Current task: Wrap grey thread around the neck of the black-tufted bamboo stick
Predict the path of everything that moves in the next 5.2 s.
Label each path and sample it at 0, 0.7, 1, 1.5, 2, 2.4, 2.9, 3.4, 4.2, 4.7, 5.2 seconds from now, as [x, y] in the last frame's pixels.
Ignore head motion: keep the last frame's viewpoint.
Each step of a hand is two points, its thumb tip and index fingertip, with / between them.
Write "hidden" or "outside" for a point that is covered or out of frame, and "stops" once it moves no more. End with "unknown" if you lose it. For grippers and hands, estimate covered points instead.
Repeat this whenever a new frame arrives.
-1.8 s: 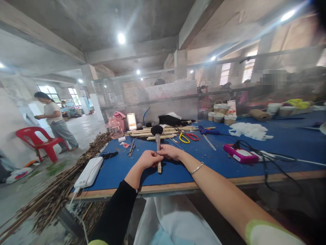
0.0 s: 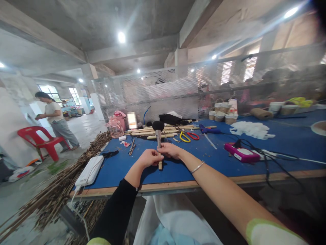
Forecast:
black-tufted bamboo stick: [159, 142] [159, 141] [159, 142] [159, 142] [156, 130] [117, 125] [27, 166] [154, 136] [156, 127] [160, 133] [157, 135]
grey thread: hidden hidden hidden hidden [159, 142] [151, 145] [144, 148] [170, 162] [172, 153] hidden hidden
left hand: [165, 157]/[159, 159] [165, 156]/[161, 159] [164, 156]/[160, 158] [165, 156]/[161, 158] [157, 145]/[156, 149] [127, 147]/[132, 145] [47, 169]/[65, 158] [150, 150]/[150, 151] [153, 138]/[153, 140] [158, 144]/[158, 145] [156, 142]/[159, 146]
right hand: [157, 150]/[159, 150] [157, 150]/[159, 150] [157, 150]/[159, 150] [158, 151]/[158, 150] [163, 148]/[161, 145] [170, 142]/[168, 141] [183, 133]/[184, 131] [176, 134]/[176, 130] [167, 143]/[165, 136] [158, 149]/[154, 145] [155, 143]/[156, 146]

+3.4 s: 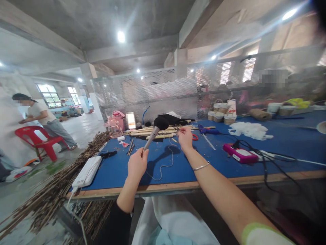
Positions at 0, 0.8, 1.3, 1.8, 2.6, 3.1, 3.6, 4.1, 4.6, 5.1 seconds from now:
black-tufted bamboo stick: [152, 137] [154, 128] [159, 134] [155, 136] [156, 140] [156, 141] [156, 140] [155, 140] [156, 136] [159, 137]
grey thread: [169, 163] [171, 154] hidden hidden hidden hidden hidden hidden hidden hidden
left hand: [148, 151]/[148, 152] [152, 138]/[151, 141] [157, 145]/[157, 146] [155, 143]/[157, 147] [163, 153]/[158, 156] [163, 153]/[159, 156] [163, 153]/[161, 152] [158, 149]/[159, 152] [155, 145]/[155, 149] [160, 147]/[157, 150]
right hand: [175, 135]/[175, 130] [166, 144]/[163, 137] [156, 150]/[152, 145] [154, 144]/[155, 147] [156, 149]/[158, 150] [156, 148]/[158, 150] [157, 150]/[157, 149] [156, 149]/[156, 148] [155, 147]/[153, 145] [156, 147]/[156, 147]

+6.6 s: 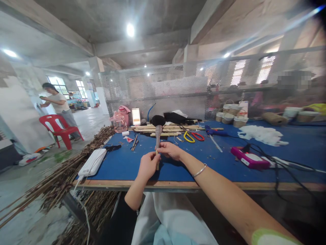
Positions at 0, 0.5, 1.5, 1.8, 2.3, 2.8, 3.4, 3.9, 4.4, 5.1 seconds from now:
left hand: [160, 154]/[161, 156] [159, 156]/[157, 148] [161, 157]/[149, 145] [160, 154]/[156, 147] [159, 154]/[149, 144] [159, 154]/[147, 144] [159, 154]/[152, 145] [159, 154]/[152, 145] [159, 154]/[153, 145] [162, 157]/[155, 148]

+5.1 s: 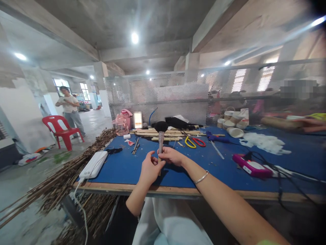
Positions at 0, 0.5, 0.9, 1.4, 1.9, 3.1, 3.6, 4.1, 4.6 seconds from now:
left hand: [164, 161]/[156, 152] [160, 160]/[156, 150] [162, 161]/[161, 158] [163, 162]/[158, 156] [162, 160]/[155, 151] [161, 160]/[156, 151] [162, 161]/[154, 150] stops

